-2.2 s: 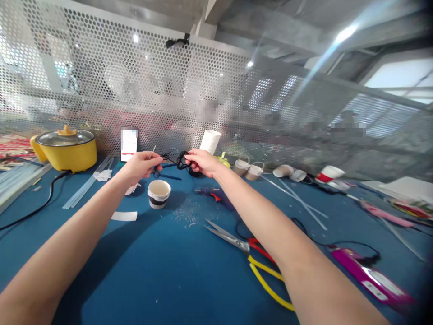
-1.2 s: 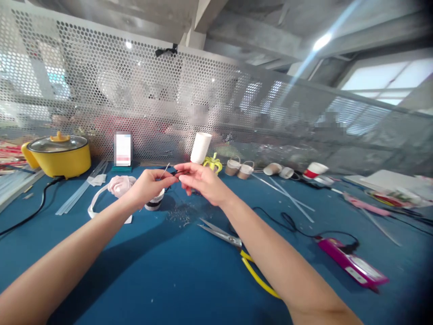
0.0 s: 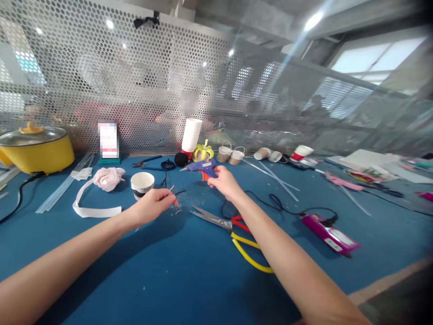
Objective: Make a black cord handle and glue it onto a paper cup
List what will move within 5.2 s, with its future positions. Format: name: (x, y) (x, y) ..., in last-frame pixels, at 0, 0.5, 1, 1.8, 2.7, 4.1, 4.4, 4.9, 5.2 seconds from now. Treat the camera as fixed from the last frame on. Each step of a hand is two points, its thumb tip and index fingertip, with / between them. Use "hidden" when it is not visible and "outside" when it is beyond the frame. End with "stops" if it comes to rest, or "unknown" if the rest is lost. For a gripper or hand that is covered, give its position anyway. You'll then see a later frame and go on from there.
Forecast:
blue hot glue gun: (203, 167) (220, 185) (216, 191) (214, 193) (213, 195) (215, 193) (216, 192) stops
black cord strand: (179, 192) (177, 200) (173, 198) (172, 197) (173, 198) (177, 203) stops
left hand: (178, 197)/(177, 208) (178, 192)/(183, 197) (176, 190)/(179, 197) stops
right hand: (209, 181)/(208, 174) (209, 195)/(206, 198) (205, 201)/(212, 212) (204, 203)/(209, 208) (205, 204)/(210, 209) (205, 203)/(209, 206) (205, 202)/(209, 205) (206, 201)/(210, 208) (206, 197)/(207, 201)

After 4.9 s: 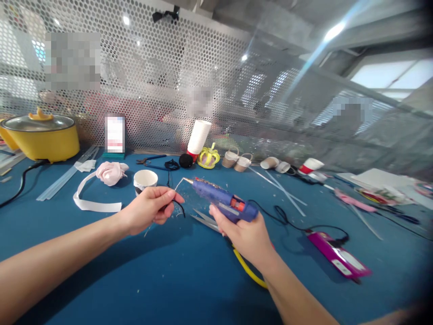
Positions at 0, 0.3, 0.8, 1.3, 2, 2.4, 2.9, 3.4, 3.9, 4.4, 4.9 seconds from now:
blue hot glue gun: (223, 198) (226, 196) (223, 196) (225, 196) (224, 185) (210, 183) (199, 186) (215, 191) stops
black cord strand: (180, 205) (180, 205) (179, 205) (180, 204) (178, 200) (177, 201) (178, 196) (174, 190) (175, 195) (174, 187) (172, 190)
thin metal wire: (177, 187) (176, 187) (177, 187) (177, 186) (174, 182) (175, 183) (174, 179) (178, 176) (182, 179) (178, 188) (175, 192)
left hand: (182, 191)/(182, 203) (182, 190)/(182, 202) (180, 191)/(181, 202) (181, 191)/(182, 203) (177, 186)/(179, 197) (178, 188)/(180, 198) (175, 185)/(179, 194) (180, 186)/(181, 193) (169, 188)/(173, 190) (168, 185)/(165, 186) (165, 187)/(164, 189)
right hand: (211, 207)/(214, 214) (212, 202)/(212, 206) (210, 206)/(215, 215) (212, 205)/(219, 217) (215, 195)/(214, 199) (207, 185)/(213, 195) (198, 179)/(199, 184) (176, 180)/(177, 181) (183, 184)/(184, 186) (183, 185)/(179, 196) (179, 187)/(179, 199)

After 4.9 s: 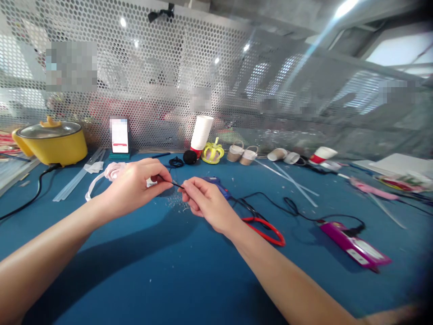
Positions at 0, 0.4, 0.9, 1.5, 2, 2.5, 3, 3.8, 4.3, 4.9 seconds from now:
right hand: (183, 182)/(184, 194) (179, 187)/(183, 196) (175, 192)/(181, 197) (176, 194)/(181, 197) (177, 194)/(178, 194) (177, 191)/(179, 197) (181, 187)/(181, 195) (181, 190)/(182, 197) (184, 189)/(183, 196) (186, 188)/(185, 195)

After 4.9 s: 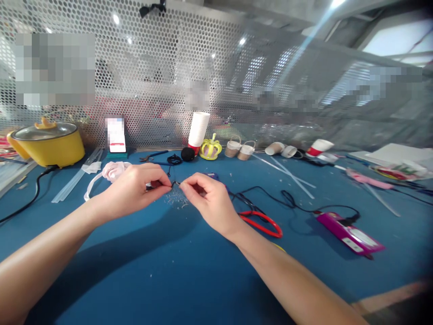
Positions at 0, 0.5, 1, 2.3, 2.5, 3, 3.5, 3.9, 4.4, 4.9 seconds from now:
black cord strand: (174, 184) (173, 190) (174, 188) (173, 193) (176, 187) (179, 188) (176, 193) (181, 190) (178, 193) (176, 197)
thin metal wire: (178, 183) (175, 191) (178, 189) (176, 194) (179, 189) (183, 186) (179, 194) (183, 190) (182, 194) (180, 198)
left hand: (169, 186)/(166, 190) (165, 182)/(165, 188) (167, 187)/(168, 192) (165, 185)/(167, 190) (171, 188)/(167, 192) (177, 194)/(176, 198) (175, 190)/(171, 196) (183, 199)/(179, 203) (176, 191)/(173, 196) (177, 189)/(174, 193)
right hand: (183, 185)/(182, 191) (180, 191)/(179, 200) (183, 189)/(182, 197) (181, 194)/(181, 202) (184, 189)/(184, 197) (187, 188)/(186, 195) (183, 194)/(184, 202) (188, 190)/(187, 198) (185, 195)/(186, 201) (186, 198)/(185, 206)

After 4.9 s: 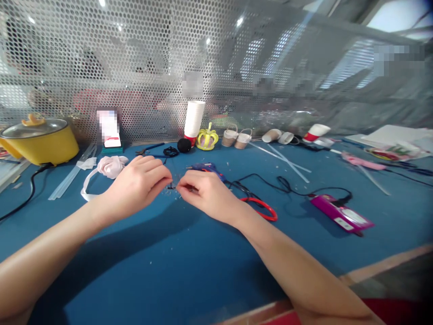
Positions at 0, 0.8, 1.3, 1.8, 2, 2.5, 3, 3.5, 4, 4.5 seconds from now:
black cord strand: (170, 187) (169, 193) (177, 183) (177, 181) (178, 182) (177, 180) (172, 188) (172, 192) (178, 181) (178, 179)
thin metal wire: (175, 188) (172, 197) (179, 183) (179, 178) (181, 179) (179, 178) (174, 189) (175, 194) (180, 180) (180, 177)
left hand: (171, 179)/(168, 183) (169, 179)/(167, 184) (176, 187)/(174, 192) (179, 190)/(173, 200) (178, 189)/(177, 194) (178, 189)/(173, 199) (172, 182)/(170, 188) (172, 184)/(170, 189) (178, 189)/(177, 195) (177, 188)/(174, 194)
right hand: (181, 188)/(180, 195) (178, 194)/(180, 202) (185, 183)/(185, 190) (184, 178)/(185, 186) (186, 179)/(185, 187) (185, 180)/(185, 188) (180, 189)/(181, 197) (182, 194)/(180, 201) (186, 181)/(185, 188) (186, 180)/(186, 186)

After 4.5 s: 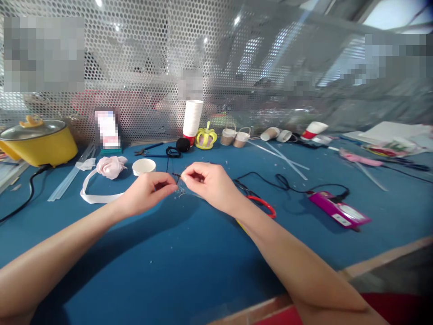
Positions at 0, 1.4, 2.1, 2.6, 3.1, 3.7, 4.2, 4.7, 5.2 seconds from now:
black cord strand: (177, 178) (169, 193) (176, 195) (180, 180) (171, 197) (182, 179) (171, 193) (178, 177) (175, 178)
thin metal wire: (179, 176) (172, 193) (179, 185) (183, 180) (174, 198) (184, 180) (175, 194) (182, 180) (180, 184)
right hand: (185, 179)/(185, 185) (179, 194)/(175, 200) (180, 196)/(179, 204) (186, 184)/(186, 188) (178, 198)/(178, 204) (186, 182)/(186, 184) (179, 195)/(177, 199) (183, 182)/(184, 183) (181, 185)/(179, 186)

